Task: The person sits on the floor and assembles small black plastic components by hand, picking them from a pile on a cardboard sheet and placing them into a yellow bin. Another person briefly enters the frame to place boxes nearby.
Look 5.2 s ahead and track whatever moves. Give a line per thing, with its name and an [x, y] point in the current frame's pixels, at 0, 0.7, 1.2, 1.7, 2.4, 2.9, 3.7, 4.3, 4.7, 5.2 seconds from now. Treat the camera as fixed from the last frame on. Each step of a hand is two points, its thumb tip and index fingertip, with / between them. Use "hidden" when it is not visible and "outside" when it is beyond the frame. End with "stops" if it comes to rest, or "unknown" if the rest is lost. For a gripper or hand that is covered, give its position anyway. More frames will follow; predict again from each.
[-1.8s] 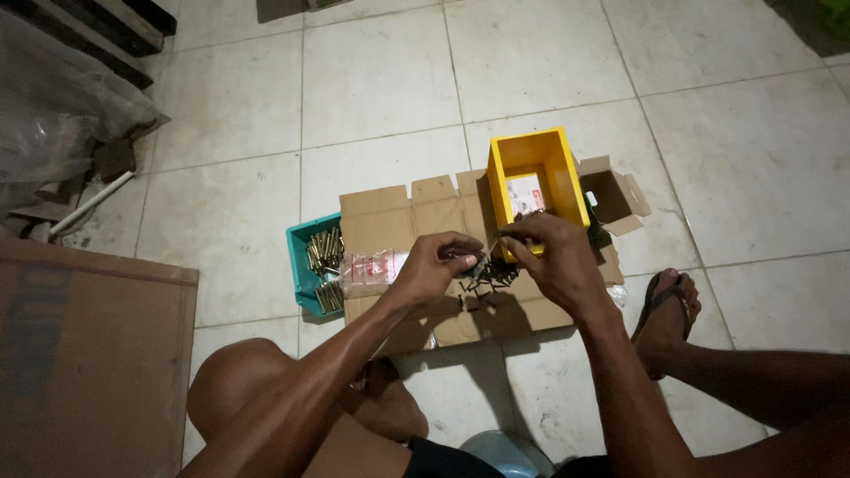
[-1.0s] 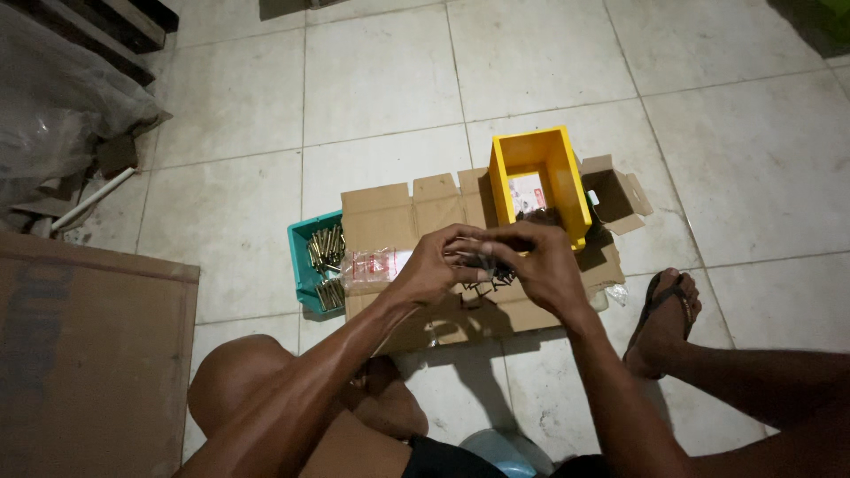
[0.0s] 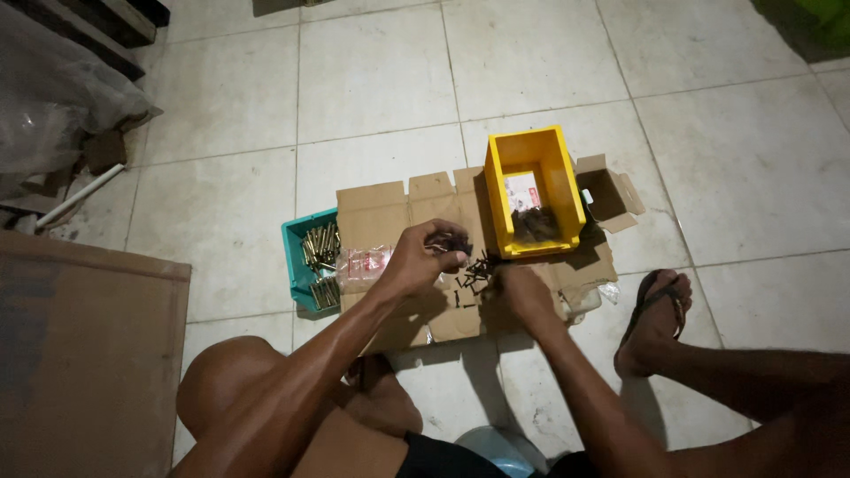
small clear plastic bag of black screws: [452, 244] [446, 241] [450, 251] [454, 277] [468, 284] [467, 284] [460, 279] [448, 270] [442, 270] [436, 272]
left hand: [464, 258]/[462, 233] [464, 253]/[457, 229] [473, 268]/[461, 242] [471, 286]/[465, 270] [478, 298]/[475, 280] [475, 296]/[473, 278] [478, 285]/[471, 269] [462, 278]/[451, 259] [458, 278]/[447, 258] [447, 279]/[438, 261]
right hand: [495, 293]/[492, 291] [484, 300]/[479, 291] [501, 291]/[496, 281] [492, 262]/[490, 249] [481, 266]/[476, 252] [482, 267]/[475, 256] [502, 243]/[501, 238] [476, 316]/[464, 305] [478, 305]/[464, 295] [453, 279]/[458, 293]

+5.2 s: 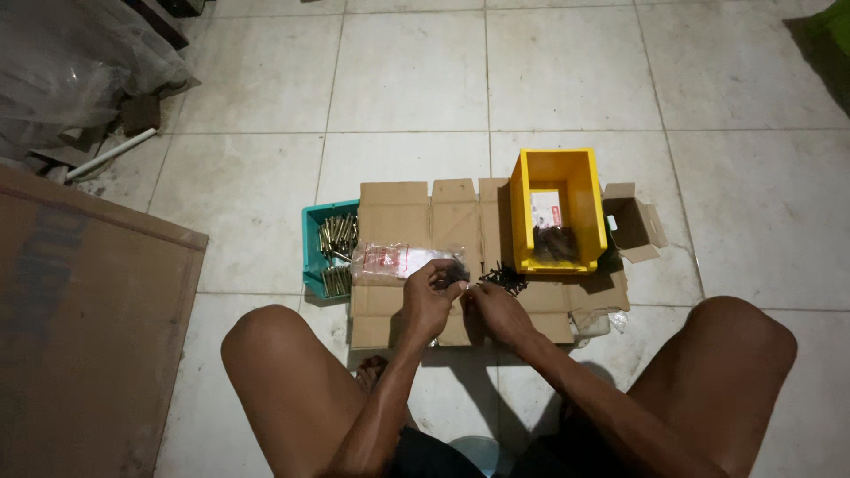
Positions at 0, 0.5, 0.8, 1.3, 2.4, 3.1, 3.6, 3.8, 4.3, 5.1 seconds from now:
small clear plastic bag of black screws: [450, 275] [449, 277] [451, 275] [453, 274] [452, 276] [467, 270] [463, 278] [464, 280] [467, 283] [476, 282]
left hand: [460, 283]/[453, 264] [463, 284]/[457, 266] [464, 285]/[459, 264] [468, 283]/[460, 263] [465, 286]/[459, 265] [477, 282]/[465, 262] [484, 283]/[479, 270] [486, 284]/[478, 272] [482, 291]/[474, 263] [468, 293]/[470, 254]
right hand: [466, 284]/[468, 299] [454, 292]/[467, 303] [468, 302]/[468, 302] [472, 284]/[468, 287] [491, 279]/[489, 270] [503, 284]/[497, 278] [502, 276]/[503, 276] [501, 274]/[501, 276] [501, 284]/[498, 276] [504, 284]/[500, 275]

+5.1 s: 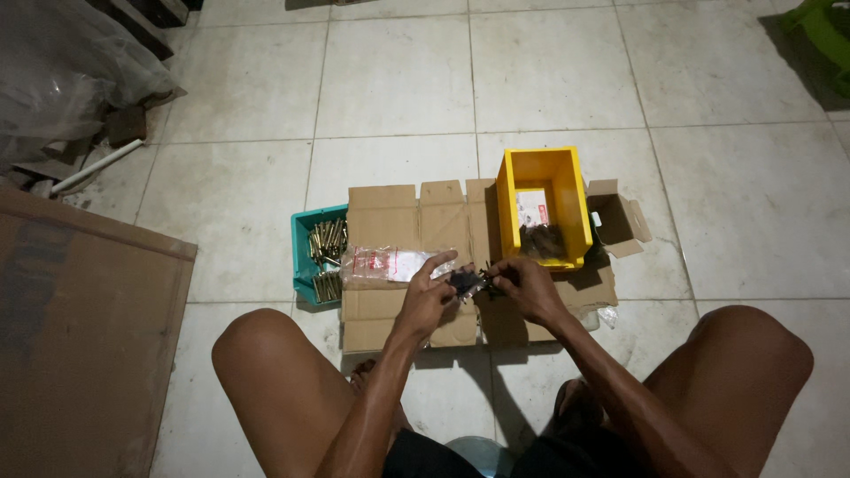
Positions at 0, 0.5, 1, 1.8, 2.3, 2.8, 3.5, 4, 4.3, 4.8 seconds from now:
left hand: [456, 293]/[457, 254] [462, 298]/[453, 257] [461, 294]/[453, 259] [452, 298]/[456, 259] [456, 298]/[458, 260] [455, 300]/[461, 263] [458, 301]/[460, 264] [455, 281]/[461, 259] [455, 271]/[463, 261] [456, 272]/[461, 260]
right hand: [492, 283]/[488, 275] [493, 281]/[489, 274] [493, 278]/[490, 274] [493, 262]/[489, 253] [490, 265]/[482, 254] [485, 276]/[475, 265] [497, 262]/[491, 253] [505, 304]/[489, 292] [493, 308]/[484, 292] [479, 310]/[480, 293]

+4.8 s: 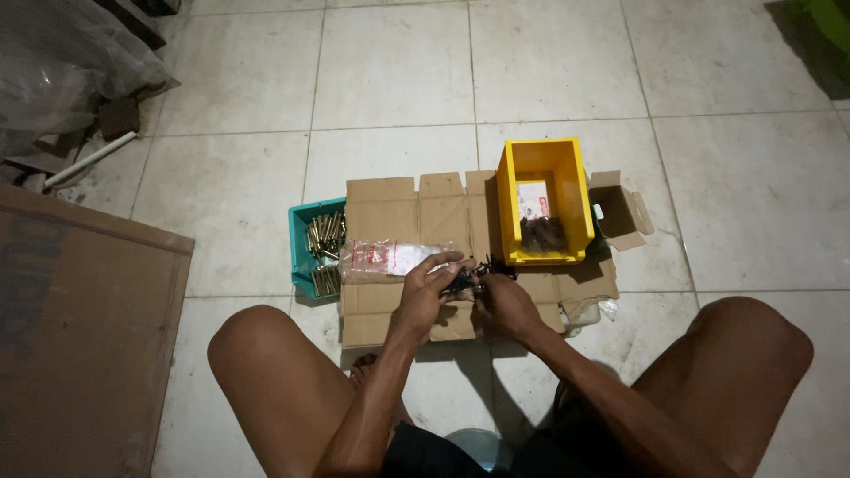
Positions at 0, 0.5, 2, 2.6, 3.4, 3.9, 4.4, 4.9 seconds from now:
left hand: [456, 266]/[461, 254] [458, 271]/[459, 255] [463, 285]/[462, 264] [466, 285]/[465, 267] [468, 287]/[469, 268] [467, 288]/[468, 268] [466, 290]/[466, 266] [474, 288]/[471, 270]
right hand: [479, 304]/[479, 287] [483, 302]/[476, 293] [490, 258]/[488, 260] [485, 261]/[483, 263] [484, 265]/[481, 256] [490, 258]/[486, 245] [486, 267]/[486, 256] [488, 259]/[487, 247]

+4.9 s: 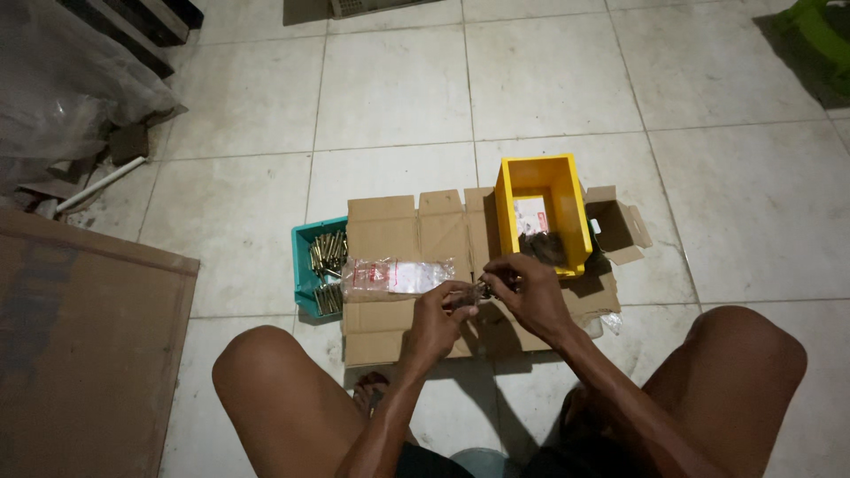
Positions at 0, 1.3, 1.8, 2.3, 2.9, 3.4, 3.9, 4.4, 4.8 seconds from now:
left hand: [474, 305]/[470, 287] [464, 288]/[472, 281] [464, 297]/[455, 296] [467, 300]/[455, 299] [465, 293]/[462, 296] [467, 291]/[463, 288] [478, 312]/[474, 290] [461, 300]/[457, 281] [464, 301]/[462, 287]
right hand: [486, 276]/[485, 264] [489, 266]/[488, 258] [485, 269]/[487, 262] [487, 275]/[486, 266] [485, 281]/[485, 275] [482, 273]/[480, 282] [478, 292]/[475, 268] [487, 306]/[478, 294] [481, 317]/[477, 303]

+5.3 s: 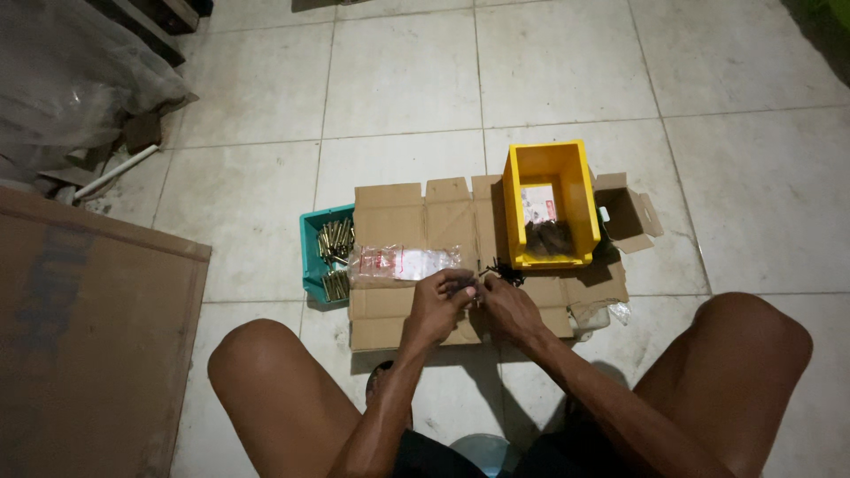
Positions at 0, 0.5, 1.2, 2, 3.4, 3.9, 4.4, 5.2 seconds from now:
right hand: [484, 305]/[483, 298] [491, 307]/[488, 298] [496, 279]/[493, 271] [498, 261]/[495, 255] [492, 261]/[489, 251] [497, 268]/[494, 250] [495, 264]/[494, 246] [504, 255]/[500, 249]

